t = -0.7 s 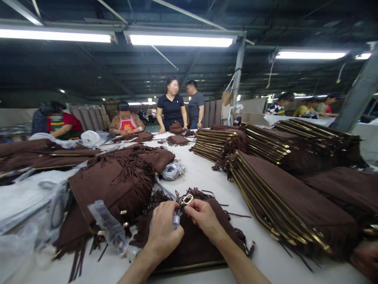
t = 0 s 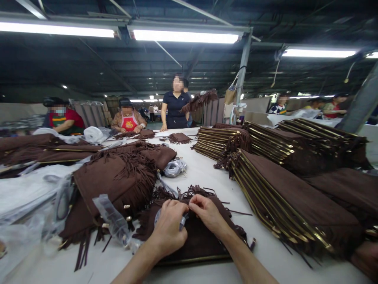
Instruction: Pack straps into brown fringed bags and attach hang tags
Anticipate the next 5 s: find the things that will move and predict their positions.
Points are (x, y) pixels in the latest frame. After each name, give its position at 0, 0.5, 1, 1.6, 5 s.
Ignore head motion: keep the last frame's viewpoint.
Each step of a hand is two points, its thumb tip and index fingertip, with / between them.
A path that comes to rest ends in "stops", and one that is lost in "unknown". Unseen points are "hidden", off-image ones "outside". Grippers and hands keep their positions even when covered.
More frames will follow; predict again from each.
coiled strap in clear plastic wrap: (174, 219) (162, 215) (162, 216) (199, 203) hidden
brown fringed bag with gold zipper: (194, 234) (195, 234) (194, 234) (198, 229) (184, 215)
left hand: (179, 230)/(190, 217) (179, 230)/(193, 222) (180, 229)/(190, 219) (202, 247)/(199, 245) (164, 220)/(168, 221)
right hand: (189, 204)/(190, 208) (190, 210)/(188, 206) (189, 209)/(189, 211) (215, 183)/(218, 182) unknown

